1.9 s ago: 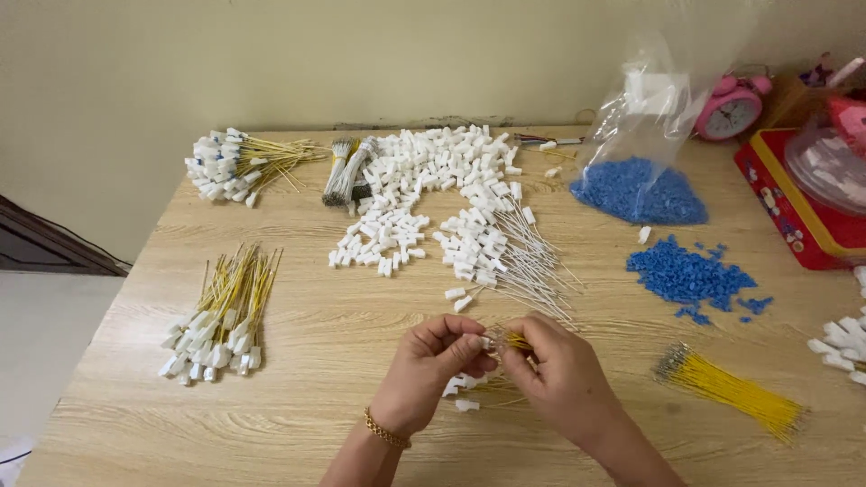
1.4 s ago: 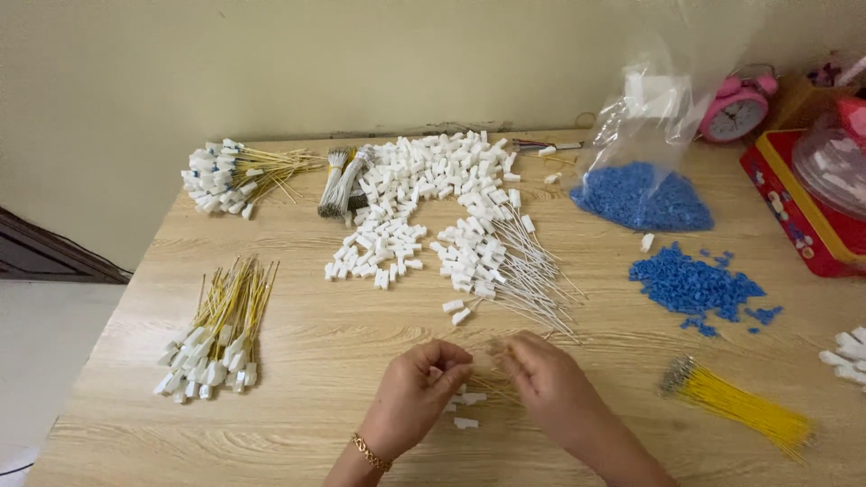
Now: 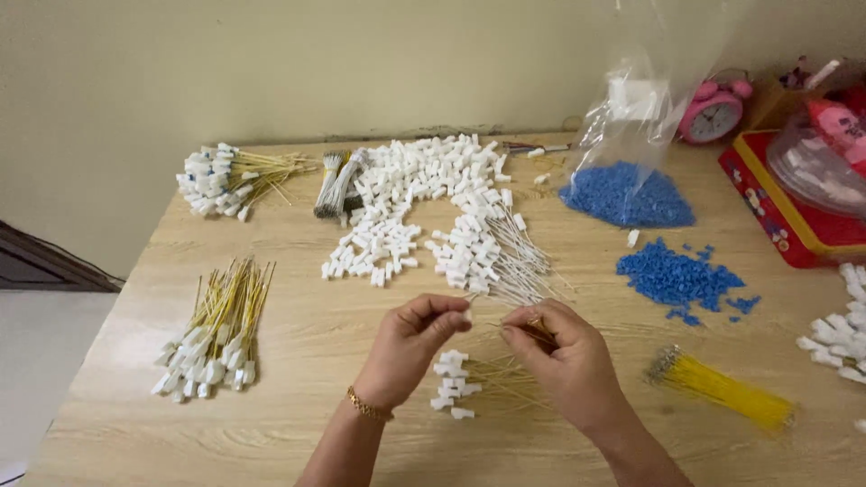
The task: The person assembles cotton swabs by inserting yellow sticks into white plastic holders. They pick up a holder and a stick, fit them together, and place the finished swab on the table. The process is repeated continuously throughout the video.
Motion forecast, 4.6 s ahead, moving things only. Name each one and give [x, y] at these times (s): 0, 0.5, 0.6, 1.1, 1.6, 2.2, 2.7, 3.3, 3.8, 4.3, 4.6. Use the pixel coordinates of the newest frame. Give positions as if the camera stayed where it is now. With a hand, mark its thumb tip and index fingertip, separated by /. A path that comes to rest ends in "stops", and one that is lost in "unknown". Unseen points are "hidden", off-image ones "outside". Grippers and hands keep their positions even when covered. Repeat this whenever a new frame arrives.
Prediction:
small bunch of yellow wires: [536, 329] [521, 347] [521, 346] [520, 345] [505, 347] [556, 313] [571, 309] [521, 339] [522, 352] [513, 343] [505, 341]
white connector with wire: [465, 315] [470, 346] [471, 348] [473, 350] [477, 351] hidden hidden hidden hidden hidden hidden
white connector with wire: hidden hidden hidden hidden hidden hidden [495, 255] [468, 336] [471, 345] stops
left hand: [456, 318]/[464, 309] [454, 342]/[469, 336] [458, 344]/[470, 337] [458, 343]/[473, 338] [465, 345]/[477, 339] [489, 265]/[490, 254] [494, 258]/[493, 251] [468, 342]/[471, 330] [470, 350]/[475, 337] stops
right hand: [511, 335]/[510, 327] [501, 356]/[501, 346] [502, 355]/[501, 345] [499, 356]/[508, 353] [495, 357]/[506, 355] [549, 321]/[544, 322] [551, 319]/[544, 318] [505, 349]/[510, 339] [503, 363]/[508, 355] [499, 357]/[504, 348] [492, 351]/[500, 350]

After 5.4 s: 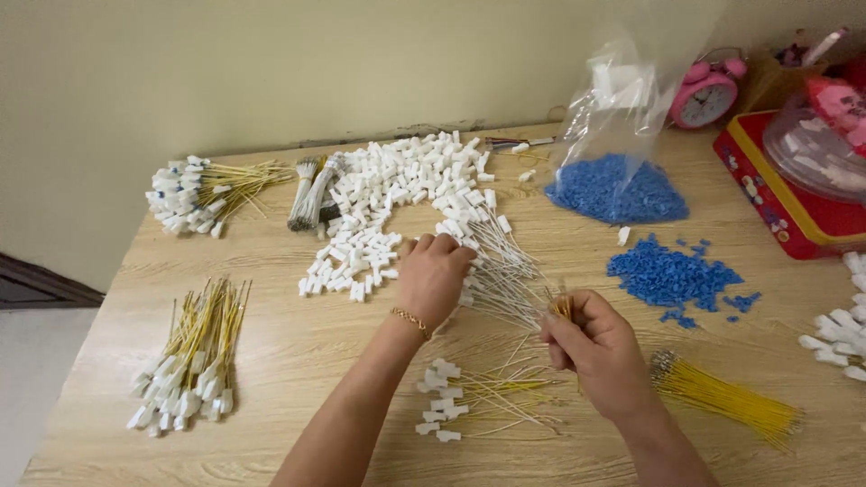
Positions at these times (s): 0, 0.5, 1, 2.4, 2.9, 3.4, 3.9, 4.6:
small bunch of yellow wires: [563, 308] [565, 310] [565, 314] [516, 355] [512, 358] [498, 356] [538, 308] [534, 319]
white connector with wire: hidden hidden hidden [456, 349] [464, 354] [464, 357] [455, 374] hidden
left hand: [467, 264]/[471, 261] [466, 272]/[469, 266] [468, 277]/[477, 269] [456, 357]/[457, 332] [463, 363]/[462, 343] [465, 363]/[465, 348] [463, 375]/[468, 371] [451, 296]/[445, 286]
right hand: [553, 318]/[549, 318] [550, 322]/[541, 311] [545, 327]/[539, 321] [495, 365]/[502, 359] [489, 368]/[490, 358] [482, 366]/[493, 366] [530, 317]/[526, 305] [512, 329]/[510, 324]

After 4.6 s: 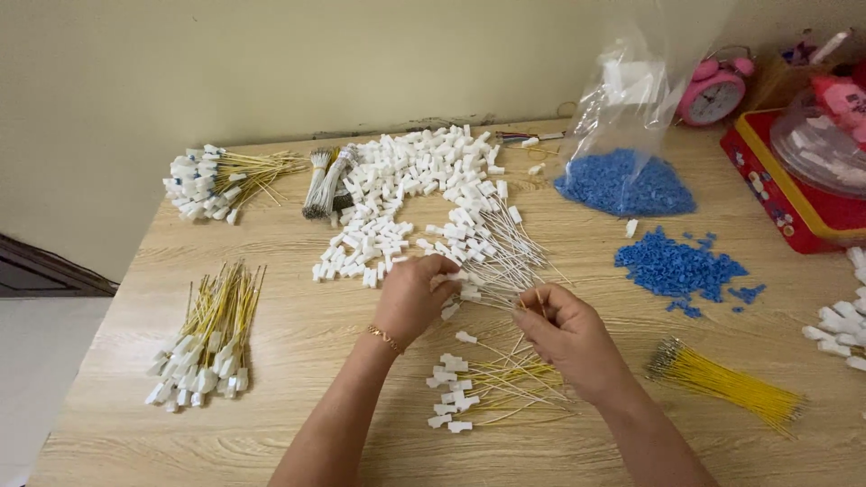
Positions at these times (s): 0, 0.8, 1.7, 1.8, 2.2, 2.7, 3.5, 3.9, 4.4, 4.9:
small bunch of yellow wires: [541, 306] [530, 338] [525, 337] [523, 341] [514, 344] [527, 327] [544, 316] [534, 324] [515, 341] [516, 348]
white connector with wire: [456, 276] [460, 329] [467, 338] [470, 336] [472, 341] [475, 332] hidden hidden hidden hidden
white connector with wire: hidden hidden hidden hidden hidden hidden hidden [454, 290] [467, 340] [475, 350]
left hand: [459, 284]/[453, 274] [458, 335]/[464, 321] [460, 341]/[467, 330] [464, 342]/[471, 329] [466, 345]/[473, 334] [478, 335]/[482, 330] [459, 287]/[451, 273] [452, 296]/[453, 284] [458, 343]/[472, 332] [465, 348]/[481, 341]
right hand: [520, 316]/[518, 311] [503, 348]/[500, 340] [506, 342]/[507, 335] [502, 347]/[504, 344] [492, 349]/[495, 348] [515, 324]/[507, 318] [524, 320]/[514, 316] [512, 327]/[509, 321] [494, 350]/[499, 339] [495, 357]/[504, 351]

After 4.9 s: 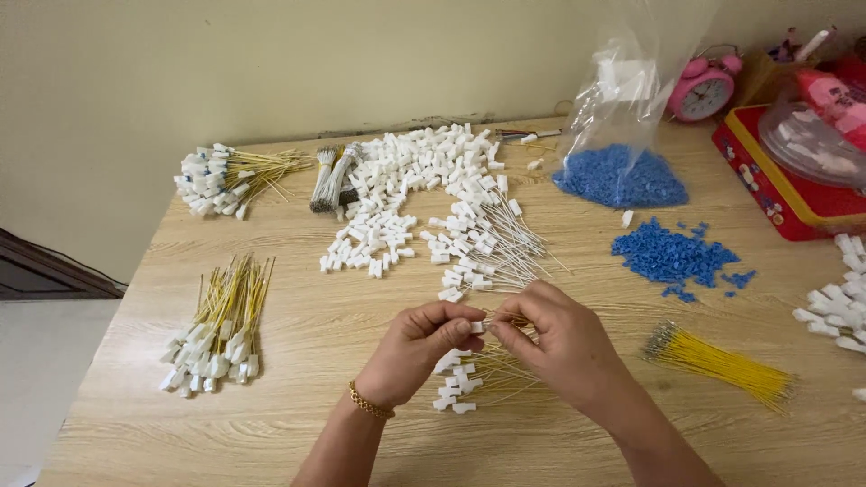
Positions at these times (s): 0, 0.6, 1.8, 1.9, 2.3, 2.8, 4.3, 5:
small bunch of yellow wires: [514, 322] [505, 327] [542, 301] [538, 303] [520, 315] [519, 324] [499, 335] [573, 302]
white connector with wire: hidden hidden [472, 268] [480, 281] [469, 311] [469, 319] [467, 341] hidden
left hand: [466, 325]/[480, 319] [469, 325]/[480, 322] [473, 274]/[476, 263] [476, 285]/[480, 276] [474, 317]/[478, 304] [467, 324]/[471, 304] [467, 345]/[468, 334] [486, 273]/[480, 269]
right hand: [494, 331]/[503, 326] [489, 332]/[497, 336] [526, 305]/[523, 300] [523, 307]/[520, 302] [503, 323]/[501, 311] [502, 330]/[500, 323] [493, 338]/[494, 339] [560, 307]/[554, 299]

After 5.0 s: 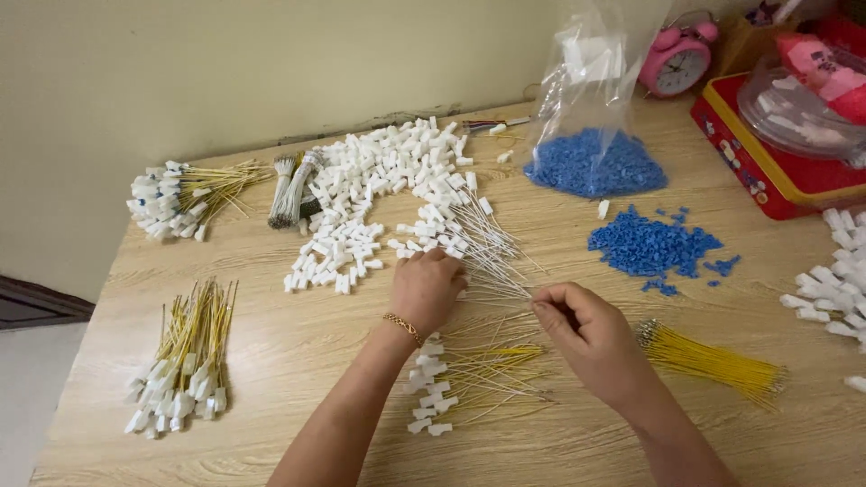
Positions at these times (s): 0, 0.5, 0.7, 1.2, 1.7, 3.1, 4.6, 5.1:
small bunch of yellow wires: [552, 306] [531, 313] [500, 323] [489, 345] [489, 345] hidden hidden hidden
white connector with wire: hidden [456, 286] [449, 318] [450, 344] [447, 342] hidden hidden hidden
batch of white connectors with yellow and white wires: [461, 381] [461, 381] [461, 381] [461, 381] [461, 381] [457, 390] [179, 357] hidden
left hand: [464, 278]/[458, 274] [458, 283]/[458, 271] [444, 319]/[453, 310] [436, 343]/[448, 335] [430, 338]/[447, 331] [448, 363]/[450, 355] outside/[115, 471] [174, 428]/[148, 403]
right hand: [539, 312]/[533, 304] [516, 317]/[514, 306] [486, 329]/[487, 318] [470, 350]/[472, 339] [476, 354]/[481, 351] [469, 414]/[459, 325] [191, 348]/[202, 346] [231, 295]/[191, 281]

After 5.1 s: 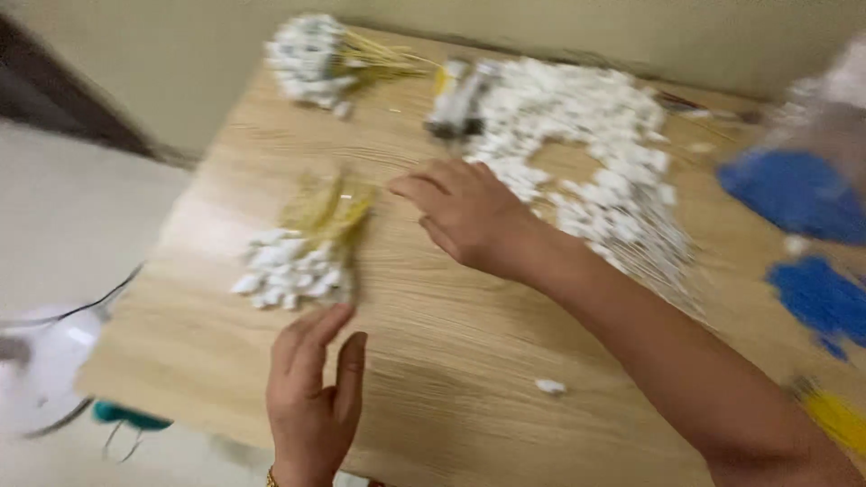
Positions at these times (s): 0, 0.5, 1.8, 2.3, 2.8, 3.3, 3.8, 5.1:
thick bunch of yellow wires: hidden hidden outside outside outside [803, 372] [762, 363] [778, 379]
left hand: [359, 338]/[347, 305] [567, 414]/[570, 389] outside [855, 467]/outside outside [633, 273]/[635, 267] [626, 288]/[628, 266] [639, 285]/[630, 276]
right hand: [431, 217]/[398, 188] outside outside outside outside/[852, 415] [781, 381]/[780, 394] [735, 366]/[720, 357] [747, 376]/[736, 372]

